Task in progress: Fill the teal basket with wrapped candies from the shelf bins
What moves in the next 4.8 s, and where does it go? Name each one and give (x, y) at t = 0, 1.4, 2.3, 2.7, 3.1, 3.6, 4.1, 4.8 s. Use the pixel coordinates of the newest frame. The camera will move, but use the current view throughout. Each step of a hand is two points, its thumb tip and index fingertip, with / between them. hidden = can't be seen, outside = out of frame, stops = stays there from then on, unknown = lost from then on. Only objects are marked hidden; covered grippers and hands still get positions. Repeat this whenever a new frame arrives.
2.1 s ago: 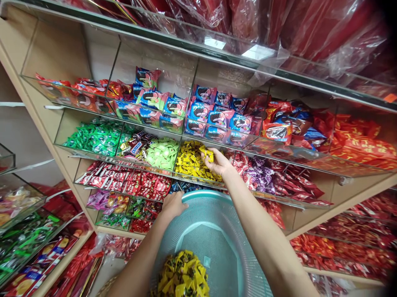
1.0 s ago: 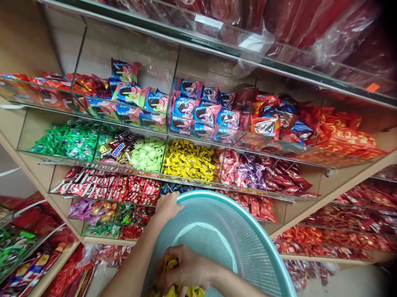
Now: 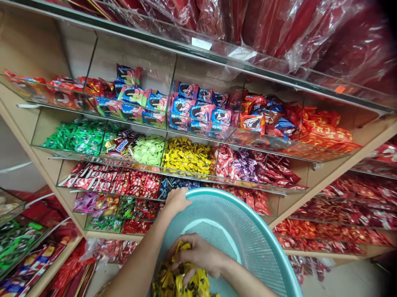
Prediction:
teal plastic basket: (220, 257) (225, 293) (222, 291) stops
handful of yellow wrapped candies: (182, 252) (193, 261) (196, 249) (195, 254) (194, 253) (189, 256) hidden hidden
right hand: (174, 261)/(172, 257) (185, 255)/(179, 254) (194, 247)/(185, 240) (190, 256)/(185, 255) (190, 253)/(185, 256) (185, 263)/(176, 251) outside/(161, 277) (188, 259)/(181, 238)

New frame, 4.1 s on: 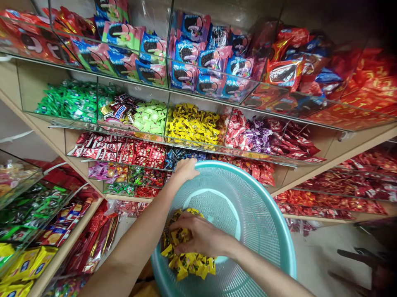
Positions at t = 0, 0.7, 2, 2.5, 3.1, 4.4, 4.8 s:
teal plastic basket: (222, 239) (222, 241) (219, 231) (214, 227) (212, 226) (211, 222) (211, 221)
left hand: (200, 173)/(196, 166) (201, 174)/(196, 166) (193, 171)/(189, 164) (188, 171)/(183, 165) stops
right hand: (176, 255)/(169, 231) (194, 219)/(187, 202) (207, 142)/(204, 134) (191, 142)/(200, 125) (192, 145)/(200, 127) (191, 138)/(198, 128) (190, 137)/(198, 129)

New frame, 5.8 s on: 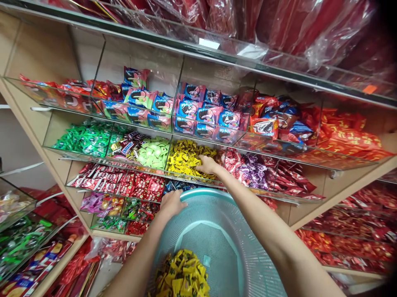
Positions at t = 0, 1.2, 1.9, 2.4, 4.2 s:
teal plastic basket: (212, 257) (209, 261) (209, 266) outside (216, 273)
handful of yellow wrapped candies: hidden (199, 161) (201, 157) (205, 270) outside
right hand: (195, 169)/(196, 159) (192, 158)/(198, 156) (204, 143)/(196, 152) (195, 250)/(189, 255) outside

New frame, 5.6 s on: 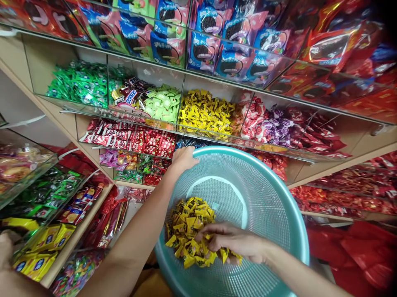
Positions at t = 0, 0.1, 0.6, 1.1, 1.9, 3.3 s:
handful of yellow wrapped candies: (222, 250) (221, 255) (215, 260) (225, 247) (231, 256) (230, 249)
right hand: (210, 247)/(196, 239) (209, 251)/(196, 247) (203, 268)/(199, 269) (211, 231)/(200, 233) (217, 248)/(208, 242) (218, 235)/(210, 234)

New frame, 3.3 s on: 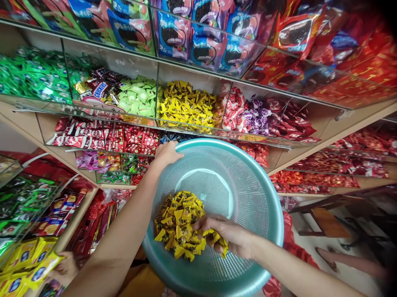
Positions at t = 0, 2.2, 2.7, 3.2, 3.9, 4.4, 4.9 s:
teal plastic basket: (212, 218) (214, 192) (212, 186) (214, 188) (204, 183) (204, 184) (206, 191)

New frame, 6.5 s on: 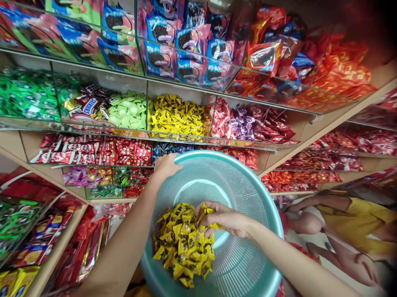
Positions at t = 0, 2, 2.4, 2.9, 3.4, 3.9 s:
teal plastic basket: (212, 231) (213, 203) (214, 203) (213, 225) stops
handful of yellow wrapped candies: (208, 219) hidden (215, 224) (214, 219) (214, 229) hidden

